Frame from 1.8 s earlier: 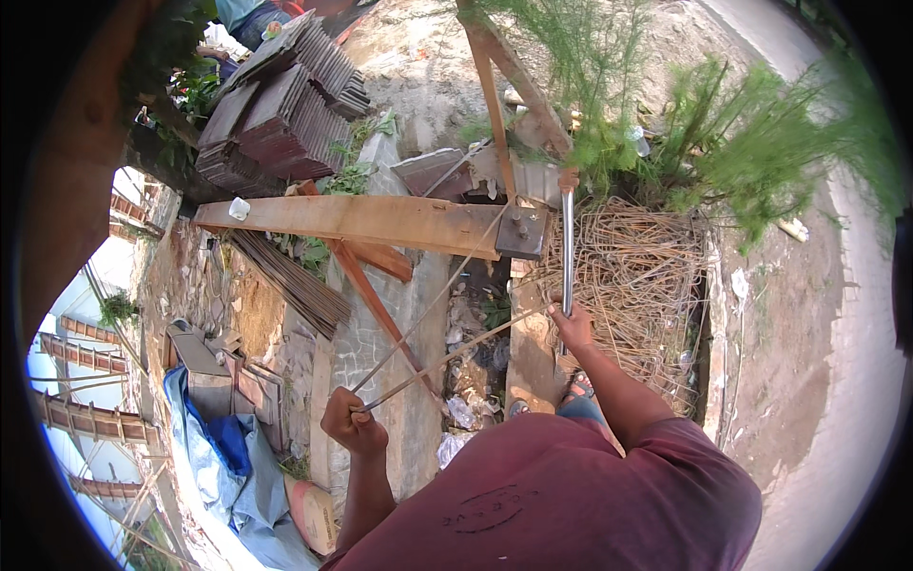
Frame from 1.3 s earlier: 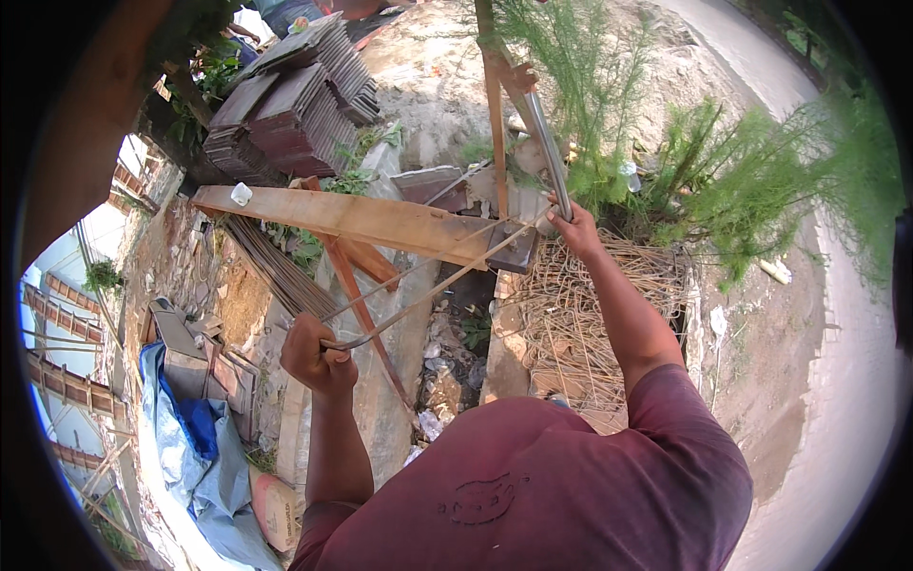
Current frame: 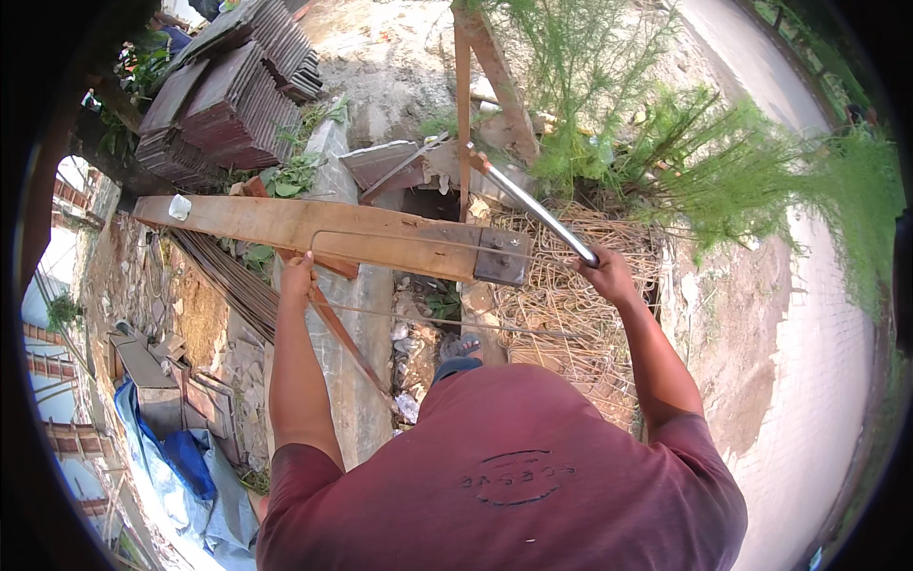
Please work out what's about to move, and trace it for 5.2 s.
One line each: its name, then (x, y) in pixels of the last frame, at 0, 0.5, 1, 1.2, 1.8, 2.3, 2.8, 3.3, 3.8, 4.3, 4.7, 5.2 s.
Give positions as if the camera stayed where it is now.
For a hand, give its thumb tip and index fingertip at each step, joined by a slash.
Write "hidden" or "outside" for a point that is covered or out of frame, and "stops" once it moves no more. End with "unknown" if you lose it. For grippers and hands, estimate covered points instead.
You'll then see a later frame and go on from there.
bent steel rebar rod: (385, 238) (411, 242) (427, 245) (437, 243) (436, 225) (427, 230) (398, 222) (412, 229) (413, 234) (393, 242) stops
rebar bending wrench with chrome handle: (534, 208) (551, 214) (575, 217) (585, 221) (573, 247) (572, 231) (522, 214) (519, 206) (619, 269) (595, 218) (579, 216) (588, 223)
left hand: (306, 248)/(309, 263) (321, 243)/(321, 254) (344, 265)/(341, 270) (352, 260)/(349, 266) (348, 223)/(346, 229) (346, 242)/(339, 245) (314, 233)/(306, 237) (300, 230)/(289, 238) (298, 229)/(290, 241) (294, 231)/(288, 246) (292, 233)/(292, 254) (291, 234)/(288, 254)
right hand: (576, 263)/(581, 252) (577, 277)/(589, 273) (606, 279)/(621, 275) (615, 282)/(629, 279) (599, 303)/(615, 305) (595, 294)/(613, 298) (549, 273)/(569, 272) (557, 265)/(575, 264) (678, 265)/(684, 264) (622, 177)/(620, 175) (601, 172)/(595, 170) (619, 183)/(613, 180)

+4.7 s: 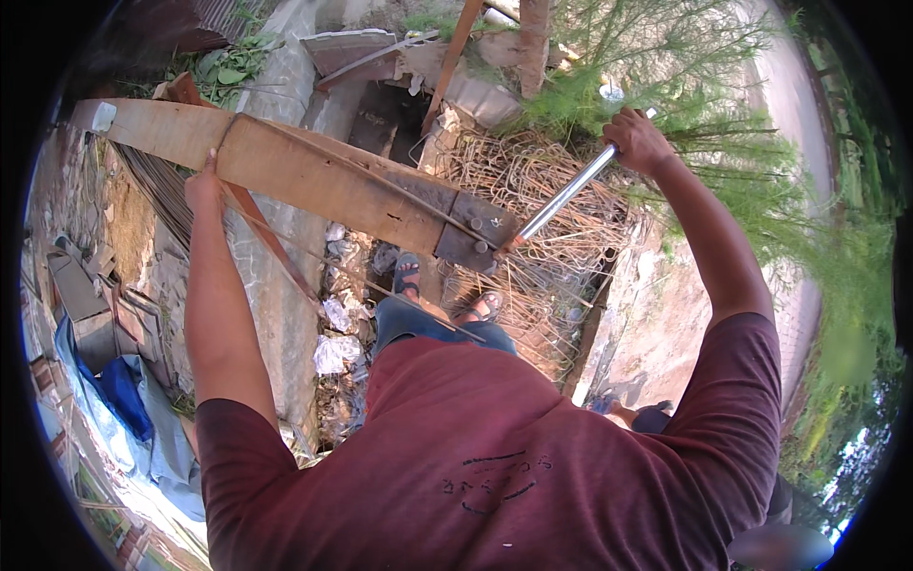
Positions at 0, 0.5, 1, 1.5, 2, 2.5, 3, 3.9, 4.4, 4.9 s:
bent steel rebar rod: (335, 154) (336, 153) (347, 152) (363, 137) (335, 131) (315, 124) (315, 122) (337, 128) stops
rebar bending wrench with chrome handle: (573, 187) (580, 197) (571, 278) (527, 322) (534, 272) (427, 222) (434, 224) stops
left hand: (216, 149)/(216, 171) (215, 149)/(212, 170) (217, 140)/(208, 157) (229, 132)/(217, 155) (226, 136)/(219, 157) (231, 137)/(214, 160) (230, 133)/(218, 152) (208, 151)/(216, 166) (416, 363)/(409, 350) (388, 348)/(386, 344)
right hand: (617, 147)/(612, 143) (631, 167)/(626, 161) (633, 297)/(634, 298) (557, 386)/(565, 387) (572, 331)/(584, 334) (523, 282)/(545, 273) (456, 337)/(468, 334) (475, 363)/(483, 369) (488, 402)/(500, 400) (488, 389)/(498, 382)

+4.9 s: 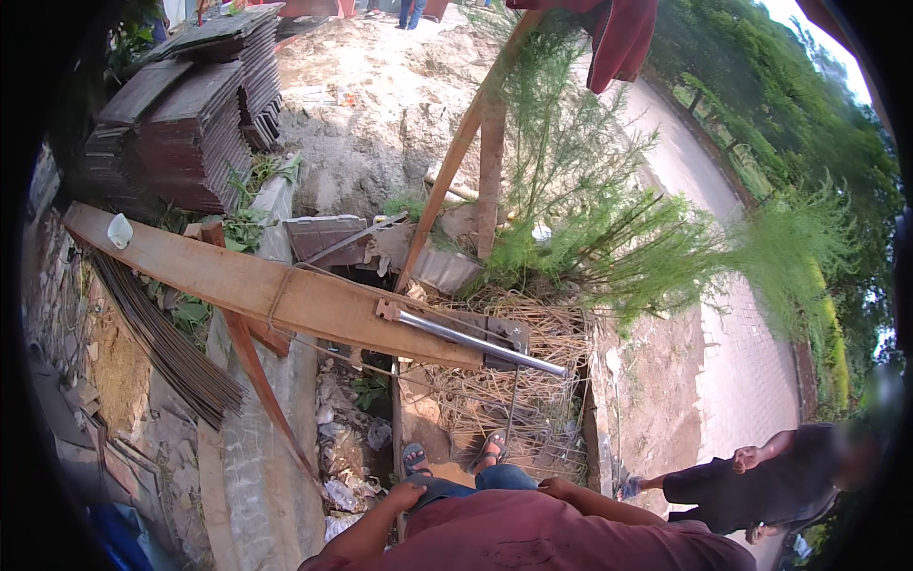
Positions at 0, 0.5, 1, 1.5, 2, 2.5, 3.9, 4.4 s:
small black phone: hidden hidden hidden hidden hidden hidden (527, 467) (556, 490)
left hand: (426, 490)/(421, 490) (419, 483)/(415, 478) (436, 452)/(431, 452) (433, 444)/(428, 444) (434, 456)/(429, 456) (432, 482)/(427, 481) (430, 495)/(425, 492) (453, 484)/(451, 478)
right hand: (531, 493)/(535, 488) (528, 462)/(526, 458) (552, 466)/(552, 469) (550, 477)/(549, 480) (553, 488)/(552, 491) (541, 488)/(540, 487) (531, 485)/(536, 466) (552, 506)/(558, 499)

